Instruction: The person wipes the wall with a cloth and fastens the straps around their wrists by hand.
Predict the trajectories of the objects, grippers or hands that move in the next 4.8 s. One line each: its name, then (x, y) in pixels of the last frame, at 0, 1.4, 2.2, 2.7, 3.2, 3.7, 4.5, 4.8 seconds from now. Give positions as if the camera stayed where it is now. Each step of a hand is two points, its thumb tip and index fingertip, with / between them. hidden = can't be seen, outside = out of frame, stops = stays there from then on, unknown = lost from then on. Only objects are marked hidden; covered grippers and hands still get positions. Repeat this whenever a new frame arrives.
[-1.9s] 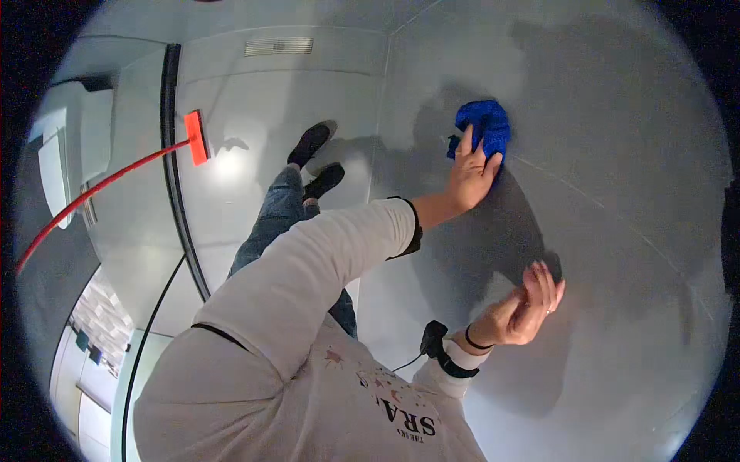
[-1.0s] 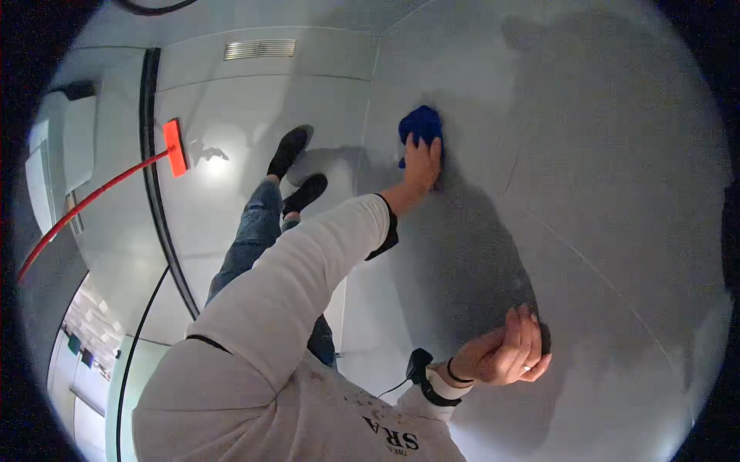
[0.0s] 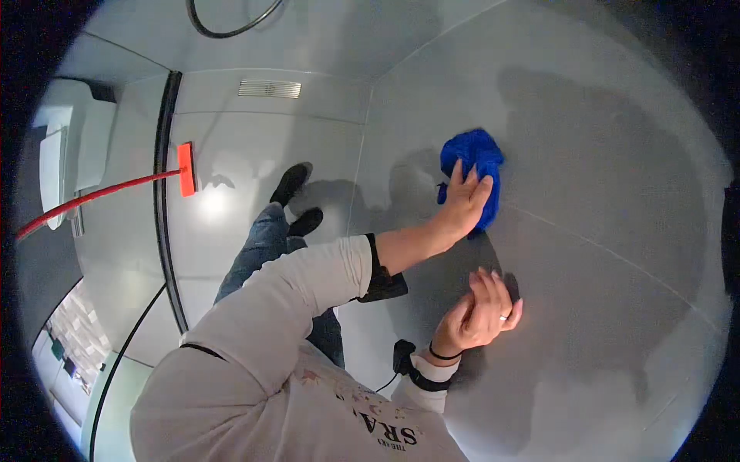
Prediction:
blue cleaning cloth: (472, 165) (446, 134) (426, 155) (445, 173) (511, 167) (498, 131) (425, 133) (405, 151)
left hand: (482, 179)/(478, 173) (466, 155)/(448, 141) (437, 168)/(435, 157) (455, 202)/(447, 182) (510, 212)/(515, 187) (500, 173)/(498, 151) (436, 141)/(421, 137) (417, 153)/(412, 150)
right hand: (479, 293)/(475, 277) (511, 318)/(507, 306) (512, 392)/(509, 382) (500, 398)/(499, 388) (498, 388)/(498, 382) (507, 390)/(503, 383) (506, 389)/(506, 378) (499, 394)/(502, 381)

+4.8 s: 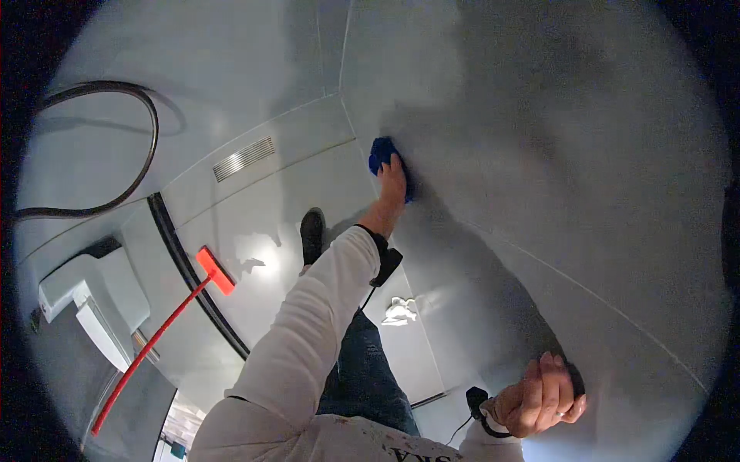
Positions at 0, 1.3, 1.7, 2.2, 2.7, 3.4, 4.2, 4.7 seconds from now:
blue cleaning cloth: (386, 158) (422, 95) (397, 102) (379, 129) (377, 132) (382, 111) (365, 13) (359, 61)
left hand: (395, 154)/(394, 152) (448, 133)/(440, 109) (421, 127)/(408, 110) (394, 136)/(385, 132) (383, 129)/(381, 131) (396, 118)/(384, 115) (390, 28)/(381, 16) (379, 69)/(371, 68)
right hand: (528, 382)/(531, 365) (507, 349)/(503, 338) (511, 353)/(506, 342) (510, 367)/(509, 351) (515, 337)/(527, 298) (523, 302)/(523, 282) (521, 291)/(520, 272) (544, 295)/(550, 286)

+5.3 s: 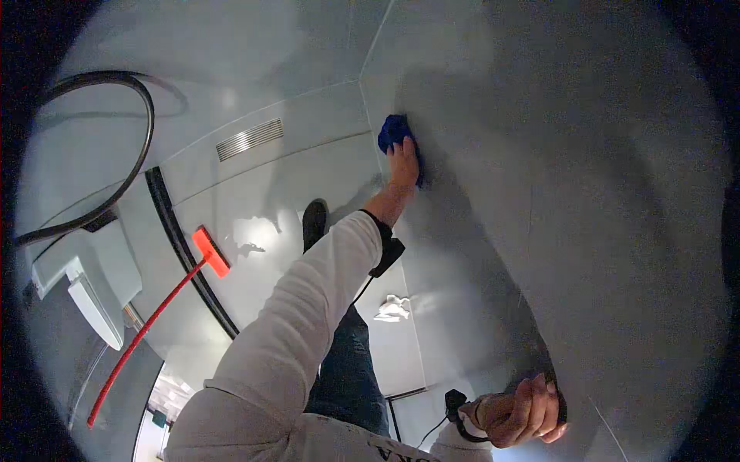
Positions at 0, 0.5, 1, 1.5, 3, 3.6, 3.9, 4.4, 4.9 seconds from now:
blue cleaning cloth: (395, 135) (400, 150) (417, 101) (457, 29) (392, 137) (416, 41) outside (378, 41) (381, 69)
left hand: (409, 141)/(400, 137) (407, 143)/(417, 145) (442, 124)/(430, 108) (485, 72)/(469, 39) (400, 128)/(414, 133) (444, 70)/(432, 59) (452, 8)/outside (385, 48)/(388, 37) (397, 85)/(393, 73)
right hand: (518, 405)/(528, 383) (517, 404)/(527, 382) (514, 395)/(519, 375) (514, 395)/(522, 376) (547, 388)/(537, 378) (517, 394)/(525, 377) (520, 398)/(528, 378) (513, 400)/(531, 380) (521, 388)/(532, 371)

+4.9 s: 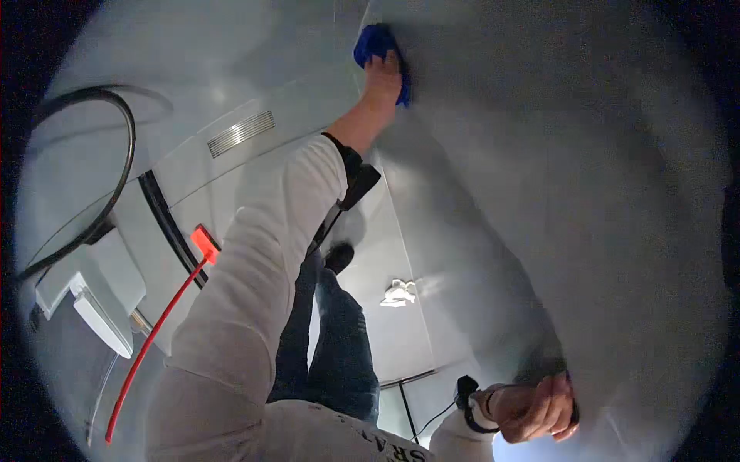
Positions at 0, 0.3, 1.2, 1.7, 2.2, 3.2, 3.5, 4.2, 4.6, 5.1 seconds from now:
blue cleaning cloth: (378, 49) (416, 122) (442, 246) (423, 249) (442, 242) (478, 347) (471, 339) (450, 302) (435, 285) (448, 315)
left hand: (397, 65)/(392, 52) (433, 139)/(426, 125) (436, 241)/(434, 198) (429, 226)/(455, 233) (428, 254)/(447, 245) (426, 211)/(439, 203) (440, 205)/(454, 196) (409, 161)/(407, 156) (388, 137)/(389, 135) (387, 129)/(387, 128)
right hand: (540, 402)/(551, 384) (550, 394)/(552, 382) (514, 377)/(525, 379) (414, 266)/(416, 269) (440, 245)/(445, 239) (470, 344)/(471, 345) (456, 326)/(465, 331) (438, 302)/(440, 298) (425, 290)/(428, 283) (440, 316)/(441, 314)

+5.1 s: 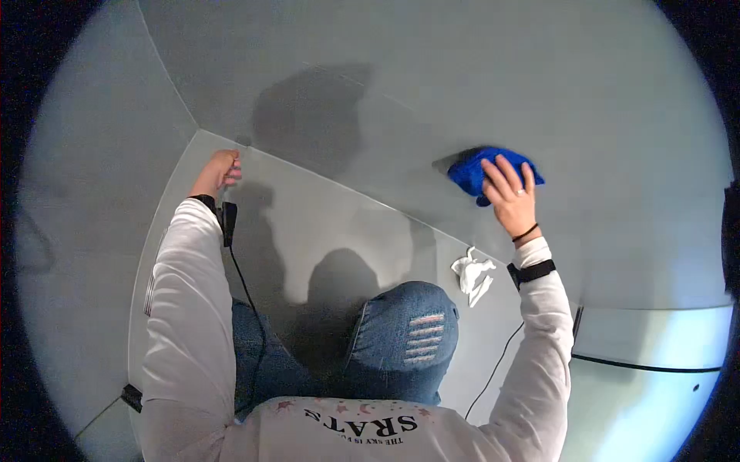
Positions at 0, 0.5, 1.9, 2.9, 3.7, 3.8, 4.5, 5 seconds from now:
blue cleaning cloth: (494, 173) (535, 117) (433, 173) (557, 107) (462, 121) (457, 124) (422, 147) (412, 167)
left hand: (237, 152)/(240, 155) (245, 164)/(249, 165) (241, 160)/(243, 162) (247, 161)/(251, 161) (244, 160)/(248, 159) (245, 160)/(248, 160) (245, 162)/(247, 161) (248, 168)/(251, 168)
right hand: (492, 190)/(488, 185) (522, 133)/(516, 124) (431, 199)/(416, 184) (532, 128)/(545, 109) (446, 144)/(438, 128) (443, 146)/(433, 131) (416, 171)/(402, 151) (407, 191)/(390, 173)

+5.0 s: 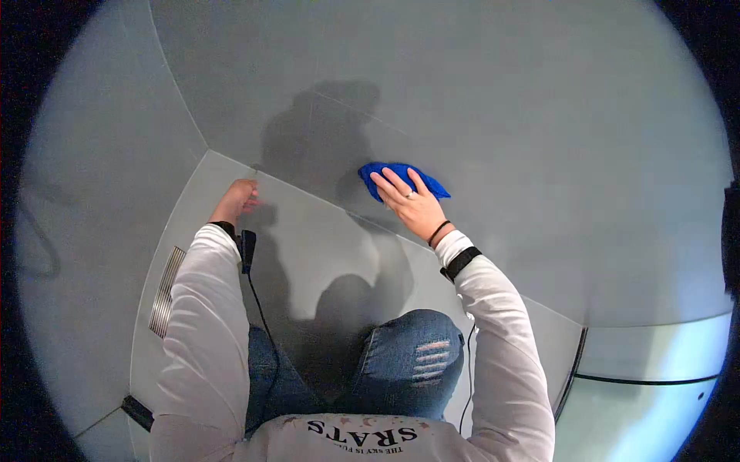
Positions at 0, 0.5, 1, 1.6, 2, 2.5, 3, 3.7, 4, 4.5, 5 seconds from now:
blue cleaning cloth: (400, 181) (401, 189) (433, 166) (480, 117) (462, 112) (431, 123) (406, 138) (393, 161) (389, 173) (394, 183) (419, 146)
right hand: (396, 203)/(380, 186) (394, 211)/(381, 196) (432, 185)/(423, 175) (485, 149)/(478, 112) (466, 138)/(452, 107) (422, 142)/(413, 123) (398, 161)/(386, 143) (386, 186)/(371, 167) (385, 196)/(369, 179) (390, 205)/(375, 189) (420, 166)/(407, 149)

